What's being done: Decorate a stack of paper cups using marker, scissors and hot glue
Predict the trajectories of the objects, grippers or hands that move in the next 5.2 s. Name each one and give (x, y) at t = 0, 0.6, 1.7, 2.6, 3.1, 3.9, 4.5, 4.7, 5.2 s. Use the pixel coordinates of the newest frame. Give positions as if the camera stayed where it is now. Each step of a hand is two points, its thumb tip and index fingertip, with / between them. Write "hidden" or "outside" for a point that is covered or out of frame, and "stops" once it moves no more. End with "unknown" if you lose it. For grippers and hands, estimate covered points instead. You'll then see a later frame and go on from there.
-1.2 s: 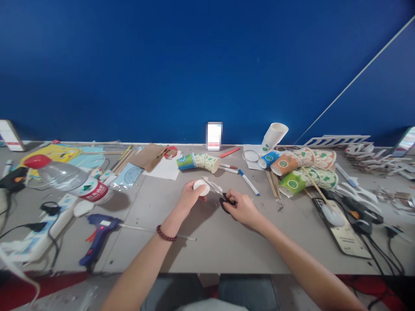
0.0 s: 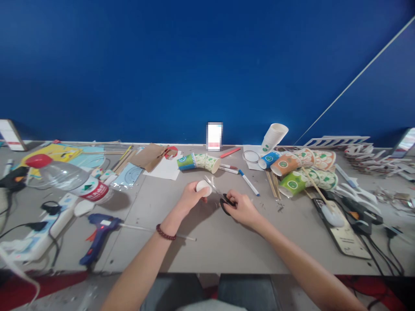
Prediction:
left hand: (210, 188)/(208, 191) (211, 189)/(209, 192) (209, 185)/(207, 183) (210, 186)/(208, 185) (208, 184)/(204, 182) (209, 184)/(204, 184) stops

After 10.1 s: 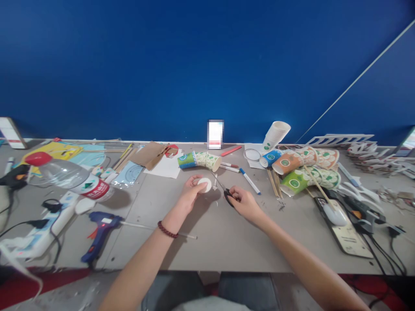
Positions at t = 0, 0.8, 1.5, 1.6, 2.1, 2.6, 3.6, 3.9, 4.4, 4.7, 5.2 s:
white round paper cup bottom: (204, 185) (205, 186) (205, 186) (205, 186) (206, 186) (209, 187) (213, 186) (215, 185) (219, 192) stops
black-handled scissors: (226, 192) (223, 194) (223, 194) (224, 193) (224, 193) (223, 196) (221, 199) (220, 200) (224, 204) stops
left hand: (209, 183)/(202, 178) (209, 182)/(202, 175) (210, 183)/(202, 172) (210, 183)/(202, 172) (206, 183)/(206, 171) (208, 187)/(203, 183) (214, 191)/(208, 191) (216, 192)/(213, 192) (221, 195)/(219, 196) (223, 196)/(221, 193) (225, 195)/(223, 194)

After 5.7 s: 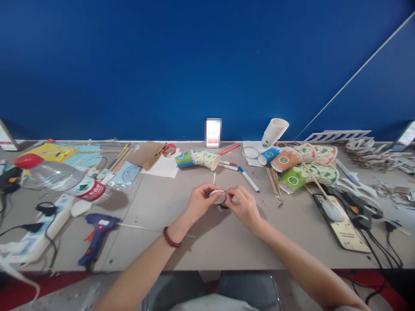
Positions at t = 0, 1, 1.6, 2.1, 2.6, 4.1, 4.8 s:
white round paper cup bottom: (218, 196) (216, 193) (217, 196) (217, 194) (216, 195) (225, 191) (221, 191)

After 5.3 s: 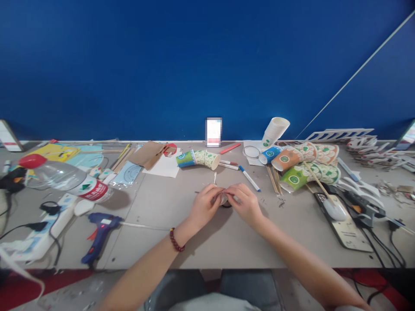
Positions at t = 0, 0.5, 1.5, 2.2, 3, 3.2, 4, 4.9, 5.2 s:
white round paper cup bottom: (223, 194) (222, 196) (215, 190) (219, 197) (218, 201) (219, 201) (218, 200) (215, 191) (220, 192)
left hand: (220, 195)/(226, 192) (219, 196)/(226, 197) (215, 184)/(217, 185) (220, 191)/(220, 190) (222, 194)/(221, 196) (222, 193)/(221, 194) (221, 194)/(220, 195) (214, 185)/(212, 184) (216, 190)/(218, 192)
right hand: (229, 193)/(222, 195) (228, 194)/(225, 197) (229, 190)/(229, 191) (226, 194)/(224, 193) (226, 196)/(227, 201) (227, 195)/(228, 199) (224, 196)/(226, 198) (233, 186)/(231, 181) (225, 195)/(223, 191)

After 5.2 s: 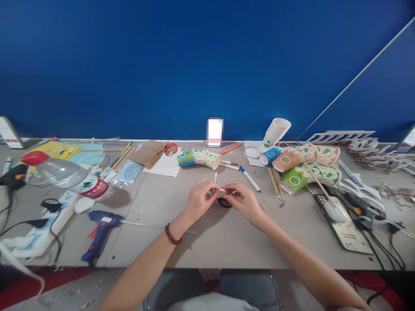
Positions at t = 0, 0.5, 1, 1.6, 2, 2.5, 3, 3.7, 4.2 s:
white round paper cup bottom: (220, 192) (222, 192) (222, 187) (218, 195) (218, 199) (218, 200) stops
left hand: (217, 190)/(219, 192) (222, 195)/(218, 199) (214, 188)/(216, 186) (221, 189)/(218, 190) (224, 193)/(222, 190) (223, 194)/(223, 192) (228, 198)/(225, 196) (224, 194)/(223, 194) (226, 199)/(223, 196)
right hand: (225, 195)/(223, 190) (228, 192)/(226, 192) (231, 191)/(228, 190) (224, 197)/(224, 196) (230, 195)/(224, 195) (231, 196)/(224, 198) (234, 193)/(230, 195) (231, 196)/(224, 198) (230, 196)/(228, 199)

